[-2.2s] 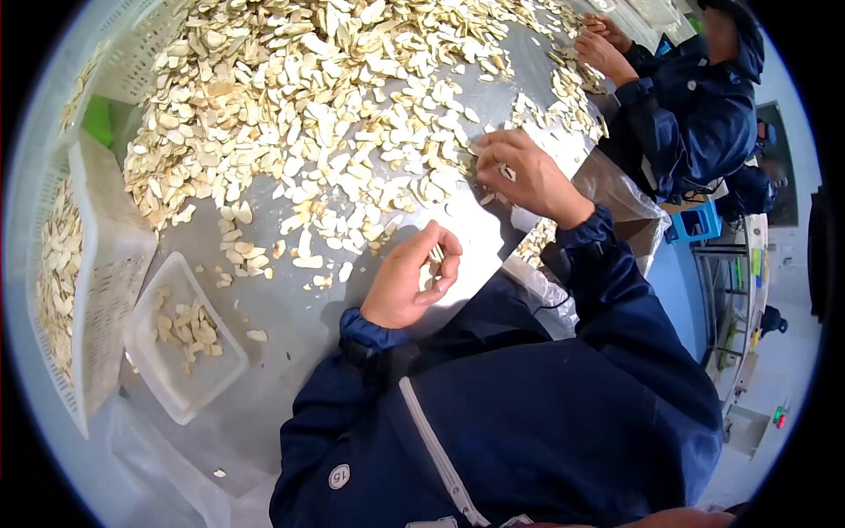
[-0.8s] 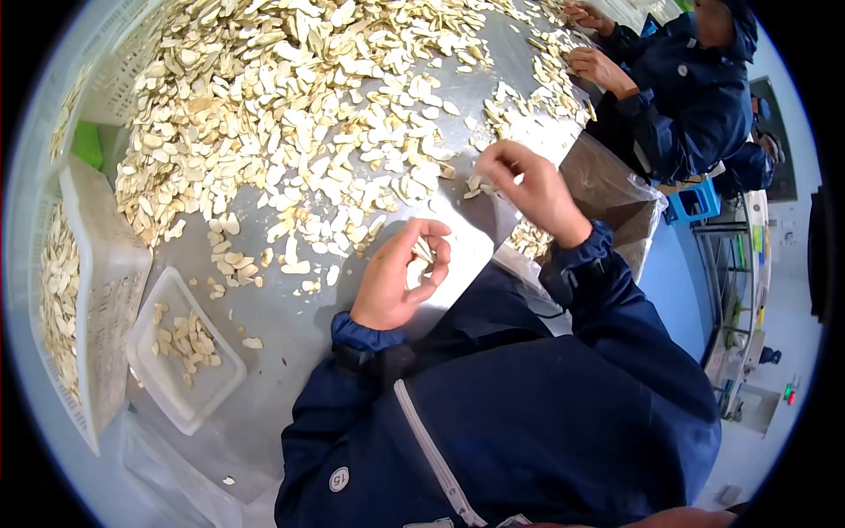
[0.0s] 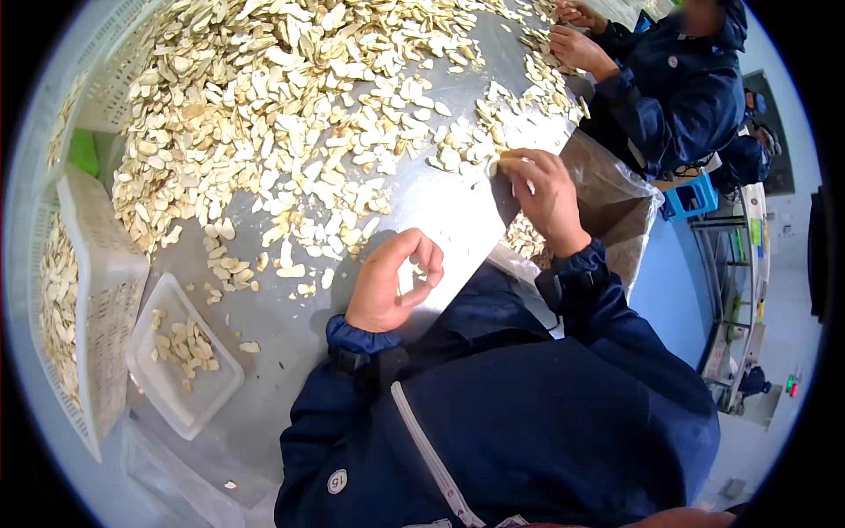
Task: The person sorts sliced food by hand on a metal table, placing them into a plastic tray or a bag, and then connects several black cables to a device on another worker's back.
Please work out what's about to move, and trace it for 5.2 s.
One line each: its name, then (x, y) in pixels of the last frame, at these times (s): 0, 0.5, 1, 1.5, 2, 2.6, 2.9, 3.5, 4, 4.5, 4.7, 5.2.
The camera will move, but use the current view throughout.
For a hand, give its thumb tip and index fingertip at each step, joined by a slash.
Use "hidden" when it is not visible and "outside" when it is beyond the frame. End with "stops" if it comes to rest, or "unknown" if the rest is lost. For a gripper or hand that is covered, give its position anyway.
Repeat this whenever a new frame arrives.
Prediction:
small batch of pale dried slices: (473, 143) (486, 140) (473, 149) (476, 145) (526, 146) hidden hidden hidden hidden hidden hidden hidden
left hand: (413, 230)/(416, 260) (414, 228)/(424, 253) (414, 232)/(429, 254) (416, 230)/(428, 256) (419, 231)/(431, 257) (419, 237)/(431, 261) (421, 241)/(432, 265) (413, 238)/(427, 256) (413, 236)/(426, 254) (410, 234)/(425, 254) (392, 219)/(424, 242) (414, 245)/(424, 247)
right hand: (514, 175)/(507, 162) (531, 145)/(521, 125) (493, 155)/(479, 134) (498, 156)/(494, 147) (446, 181)/(443, 146) (537, 160)/(543, 151) (392, 135)/(383, 101) (443, 143)/(426, 132) (423, 134)/(414, 124) (430, 143)/(435, 149) (430, 148)/(431, 163) (387, 130)/(376, 123)

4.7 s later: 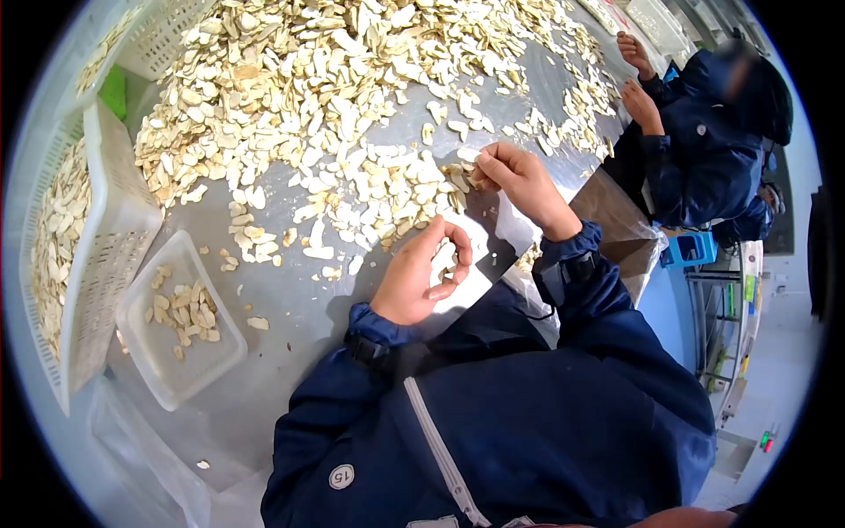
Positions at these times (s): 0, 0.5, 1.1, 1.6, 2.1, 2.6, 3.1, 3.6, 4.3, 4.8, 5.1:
handful of pale dried slices: (444, 264) (442, 266) (436, 275) (443, 272) (444, 272) (443, 263) (455, 285) (462, 291) (459, 284) (454, 276) (447, 267)
broad pale dried slice: hidden hidden hidden hidden hidden hidden hidden hidden hidden (455, 170) (467, 237)
left hand: (436, 217)/(463, 244) (455, 244)/(463, 248) (449, 237)/(461, 252) (456, 236)/(463, 244) (457, 236)/(466, 243) (435, 214)/(470, 228) (473, 247)/(483, 264) (480, 261)/(490, 274) (473, 249)/(485, 265) (467, 240)/(479, 259) (446, 218)/(476, 238)
right hand: (479, 158)/(475, 172) (437, 133)/(427, 125) (419, 105)/(404, 70) (514, 166)/(517, 150) (518, 160)/(518, 145) (484, 186)/(472, 186) (487, 166)/(473, 140) (469, 181)/(456, 155) (434, 178)/(419, 162) (469, 172)/(458, 164) (486, 215)/(469, 212)

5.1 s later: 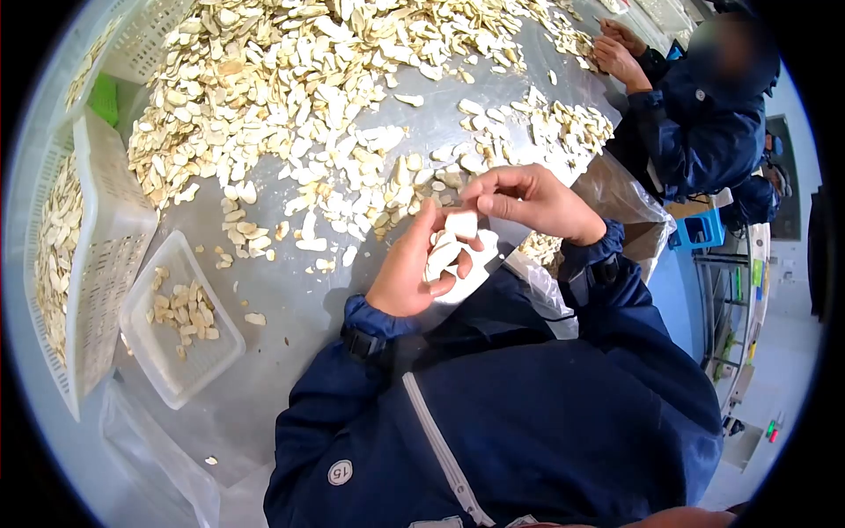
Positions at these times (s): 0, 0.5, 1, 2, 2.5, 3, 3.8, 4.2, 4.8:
handful of pale dried slices: (442, 256) (454, 268) (452, 262) (457, 271) (457, 272) (455, 275) (442, 252) (463, 309) (455, 270)
left hand: (440, 205)/(472, 225) (467, 231)/(485, 237) (460, 225)/(480, 239) (486, 270)/(496, 274) (487, 262)/(496, 274) (483, 253)/(492, 269) (444, 211)/(465, 232) (489, 290)/(496, 307) (470, 239)/(484, 258)
right hand: (481, 201)/(464, 197) (477, 163)/(472, 147) (490, 156)/(483, 148) (501, 181)/(490, 161) (472, 179)/(476, 171) (489, 148)/(483, 136) (495, 227)/(483, 222) (415, 246)/(387, 217) (492, 161)/(485, 147)

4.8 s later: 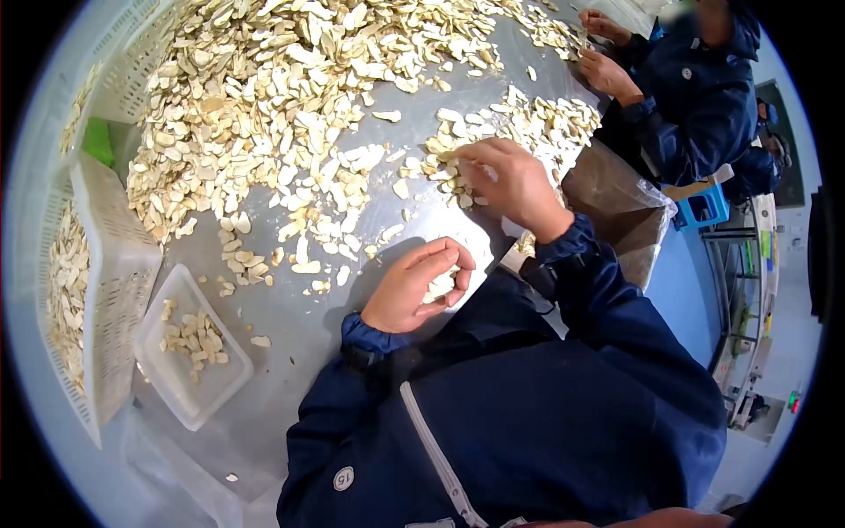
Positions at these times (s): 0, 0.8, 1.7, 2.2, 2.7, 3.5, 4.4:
handful of pale dried slices: (441, 282) (440, 283) (442, 286) (443, 290) (444, 288) (458, 317) (441, 299)
large batch of pale dried slices: (539, 129) (539, 129) (533, 133) (566, 121) (556, 125) hidden hidden
left hand: (453, 250)/(470, 268) (452, 246)/(466, 267) (456, 252)/(470, 269) (458, 254)/(473, 271) (458, 252)/(471, 270) (485, 311)/(490, 330) (459, 271)/(471, 285)
right hand: (471, 169)/(464, 156) (475, 168)/(464, 156) (471, 178)/(467, 157) (520, 150)/(524, 135) (552, 95)/(551, 87) (376, 281)/(328, 274) (353, 148)/(334, 121)

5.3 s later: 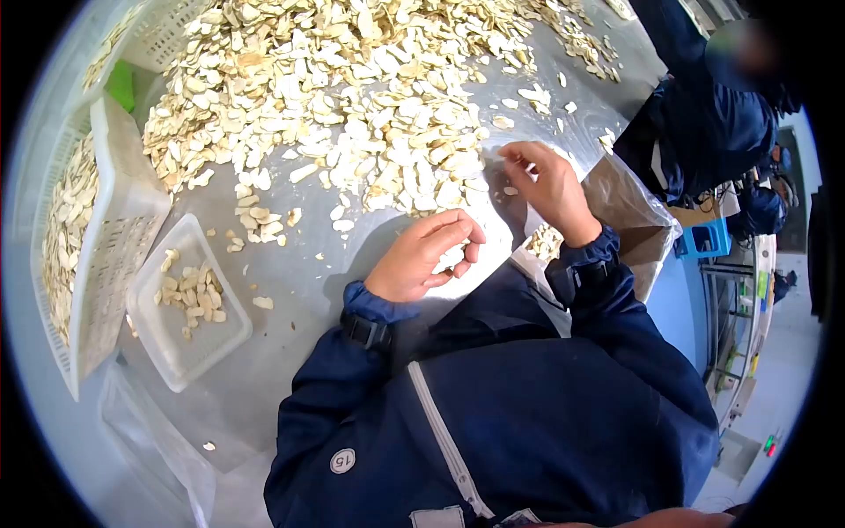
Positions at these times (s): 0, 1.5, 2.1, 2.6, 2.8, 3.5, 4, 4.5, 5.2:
curved pale dried slice: hidden hidden hidden (487, 153) (474, 198) hidden hidden hidden hidden
left hand: (468, 223)/(481, 241) (469, 220)/(489, 232) (469, 223)/(478, 236) (463, 216)/(474, 233) (446, 194)/(474, 220) (446, 201)/(467, 226) (464, 218)/(471, 234) (464, 217)/(471, 233) (473, 228)/(480, 239)
right hand: (508, 168)/(503, 153) (482, 158)/(477, 137) (474, 163)/(464, 141) (488, 162)/(489, 144) (487, 190)/(475, 177) (487, 143)/(478, 130) (410, 168)/(404, 151) (444, 165)/(440, 154) (480, 198)/(461, 166)

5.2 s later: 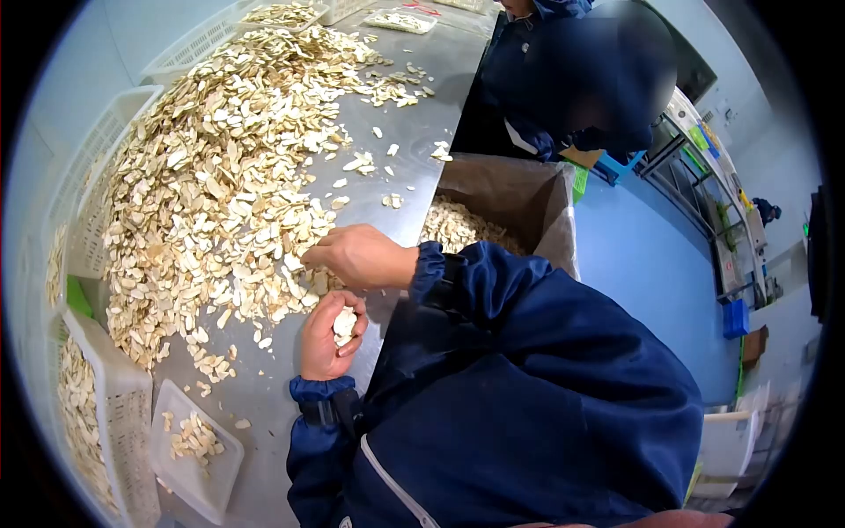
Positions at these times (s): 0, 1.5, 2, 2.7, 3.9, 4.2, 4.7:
left hand: (336, 297)/(348, 302) (328, 293)/(343, 298) (327, 293)/(343, 300) (326, 291)/(344, 301) (320, 289)/(339, 299) (309, 289)/(337, 288) (331, 296)/(344, 297)
right hand: (337, 272)/(309, 258) (349, 221)/(338, 211) (345, 242)/(339, 235) (344, 256)/(341, 245) (321, 243)/(320, 238) (331, 287)/(323, 279) (444, 219)/(439, 212)

